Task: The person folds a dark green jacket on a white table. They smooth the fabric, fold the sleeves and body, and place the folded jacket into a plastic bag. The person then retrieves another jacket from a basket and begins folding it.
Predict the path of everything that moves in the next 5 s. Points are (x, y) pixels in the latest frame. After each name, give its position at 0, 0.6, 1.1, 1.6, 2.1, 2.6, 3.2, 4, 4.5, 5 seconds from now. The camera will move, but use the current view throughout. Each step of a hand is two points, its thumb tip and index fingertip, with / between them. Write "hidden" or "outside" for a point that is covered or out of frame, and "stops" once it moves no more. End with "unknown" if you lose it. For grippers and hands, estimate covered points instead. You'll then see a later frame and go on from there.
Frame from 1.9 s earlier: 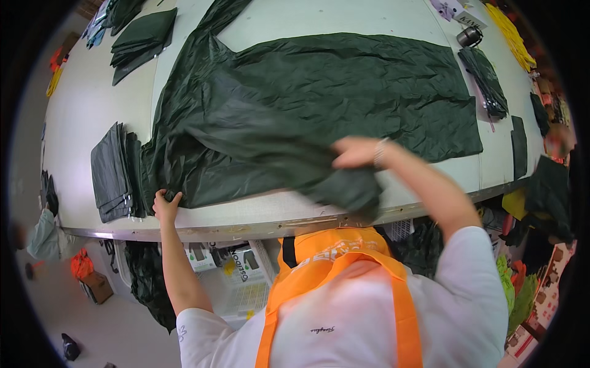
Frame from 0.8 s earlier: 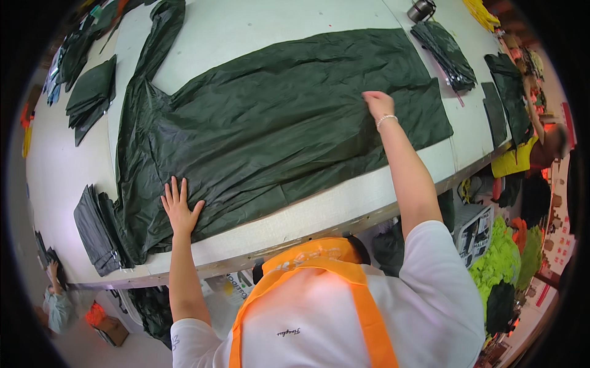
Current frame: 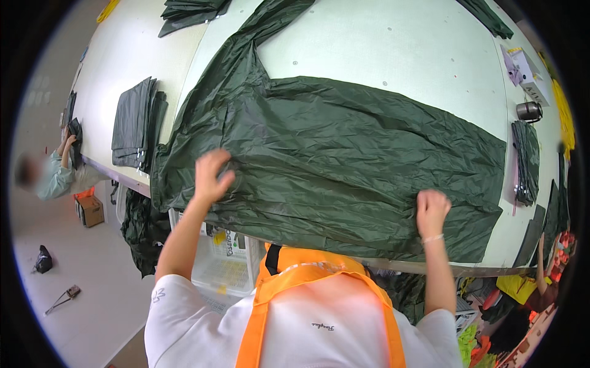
dark green jacket: (323, 166) (340, 179) (345, 207) (327, 184) (336, 183) (337, 180) (340, 178) (346, 187) stops
small thread snips: (514, 208) (514, 208) (514, 208) (514, 208) (514, 208) (514, 208) (514, 208) (514, 208) (508, 200) (481, 243)
left hand: (234, 177)/(227, 154) (239, 69)/(224, 63) (180, 206)/(165, 195) (211, 216)/(210, 201) (219, 215)/(215, 200) (218, 213)/(215, 197) (219, 213)/(211, 195) (267, 206)/(264, 175) (348, 213)/(356, 188) (375, 203)/(375, 198)
right hand: (420, 198)/(423, 193) (451, 133)/(449, 127) (450, 255)/(449, 234) (423, 247)/(431, 231) (374, 219)/(377, 220) (388, 212)/(396, 203) (390, 210)/(396, 208) (492, 209)/(492, 209) (509, 201)/(510, 200) (488, 229)/(488, 220)

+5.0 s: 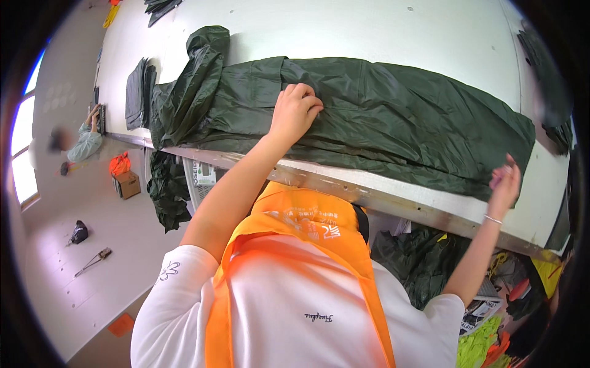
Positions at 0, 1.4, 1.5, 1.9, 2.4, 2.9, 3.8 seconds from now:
dark green jacket: (327, 115) (327, 115) (327, 115) (327, 115) (327, 115) (327, 115) (235, 83)
small thread snips: (496, 181) (302, 102) (303, 101) (320, 88) (461, 128) (530, 171) (530, 171)
left hand: (319, 109)/(318, 104) (300, 83)/(303, 86) (302, 83)/(304, 86) (274, 130)/(275, 132) (230, 240)/(225, 248) (221, 209)/(219, 213) (176, 91)/(158, 82)
right hand: (507, 165)/(508, 154) (317, 110)/(321, 103) (317, 109)/(321, 102) (339, 99)/(343, 90) (547, 177)/(549, 182) (483, 48)/(481, 41) unknown

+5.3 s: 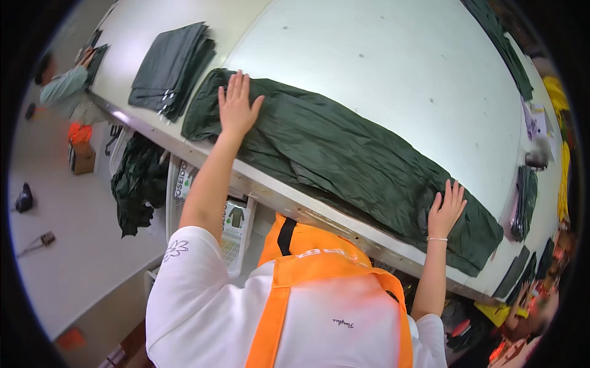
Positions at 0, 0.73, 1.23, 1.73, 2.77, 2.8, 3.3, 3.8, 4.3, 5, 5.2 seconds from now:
dark green jacket: (336, 156) (399, 185) (398, 184) (400, 189) (312, 116) (317, 120) (293, 107) (306, 121) (288, 109) (253, 93) (248, 95)
left hand: (262, 96)/(246, 75) (381, 168)/(388, 137) unknown
right hand: (439, 194)/(447, 180) (455, 238)/(459, 248) (454, 240)/(443, 244) (438, 252)/(427, 268) (222, 59)/(233, 33) (202, 73)/(215, 45) (393, 124)/(395, 127) (377, 159)/(381, 132) (302, 118)/(311, 108) (247, 80)/(247, 72) (259, 66)/(265, 42)

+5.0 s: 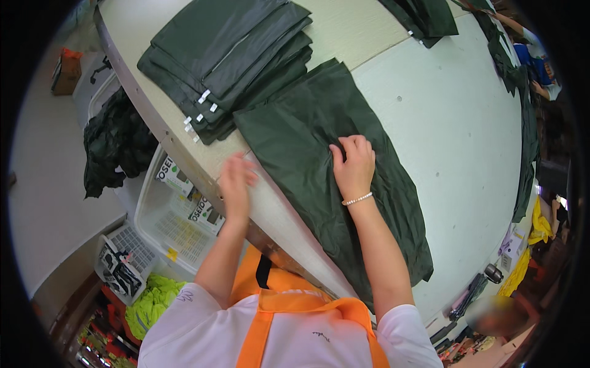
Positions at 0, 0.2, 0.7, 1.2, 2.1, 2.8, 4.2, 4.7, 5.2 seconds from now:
dark green jacket: (336, 175) (331, 176) (351, 191) (359, 191) (370, 221) (381, 228) (382, 246) (383, 237) (392, 248)
left hand: (232, 159)/(240, 153) (289, 179)/(285, 169) (300, 168)/(297, 148) (311, 172)/(317, 157) (309, 199)/(309, 213) (351, 246)/(350, 234) (383, 259)/(404, 249) (390, 250)/(408, 239) (404, 256)/(417, 242)
right hand: (333, 148)/(340, 138) (358, 143)/(384, 118) (377, 134)/(379, 133) (388, 143)/(380, 119) (399, 161)/(404, 173) (401, 177)/(416, 155) (356, 292)/(368, 287) (357, 290)/(360, 290) (388, 284)/(387, 282)

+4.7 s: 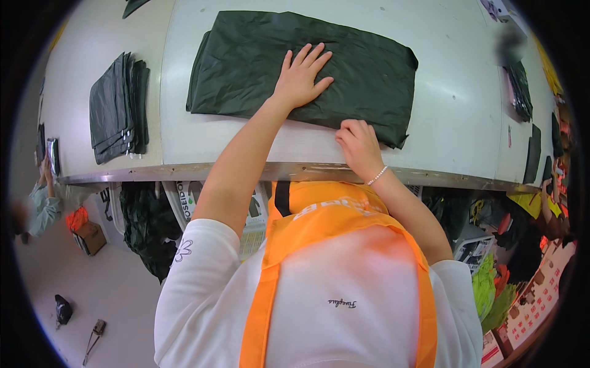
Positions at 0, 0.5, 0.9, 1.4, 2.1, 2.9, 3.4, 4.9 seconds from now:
dark green jacket: (304, 75) (332, 75) (360, 68) (373, 68) (394, 77) (390, 77) (373, 69) (336, 100)
small thread snips: (509, 136) (509, 136) (509, 136) (504, 130) (439, 113) (432, 100) (496, 120) (498, 134)
left hand: (329, 79)/(329, 53) (359, 72)/(348, 48) (368, 64)/(348, 46) (367, 71)/(352, 51) (407, 82)/(397, 83) (402, 78)/(395, 81) (344, 107)/(328, 83) (317, 97)/(360, 83)
right hand: (340, 140)/(341, 138) (381, 112)/(380, 112) (474, 138)/(477, 138) (501, 133)/(503, 130) (412, 113)/(415, 108) (407, 99)/(411, 98) (484, 119)/(487, 117) (339, 67)/(344, 48)

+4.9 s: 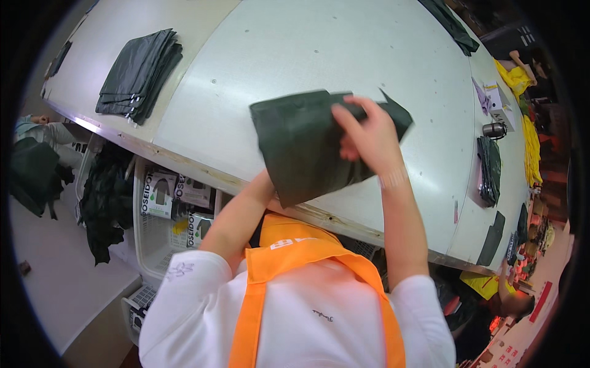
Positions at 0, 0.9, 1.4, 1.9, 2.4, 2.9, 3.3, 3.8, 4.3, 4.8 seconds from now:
dark green jacket: (323, 143) (314, 156) (312, 149) (318, 154) (316, 156) (312, 158) (310, 165) (308, 165) (273, 100) (258, 107)
left hand: (310, 133)/(346, 136) (256, 155)/(246, 149) (273, 101)/(275, 110) (282, 96)/(285, 102) (265, 204)/(285, 187) (309, 161)/(306, 129) (284, 184)/(249, 162) (285, 195)/(259, 180) (284, 143)/(281, 125) (162, 73)/(154, 58)
right hand: (335, 117)/(344, 107) (346, 154)/(362, 152) (353, 101)/(341, 109) (366, 116)/(354, 119) (342, 213)/(340, 200) (314, 158)/(327, 132) (321, 180)/(358, 161) (327, 187)/(358, 157) (251, 125)/(278, 97) (260, 141)/(262, 109)

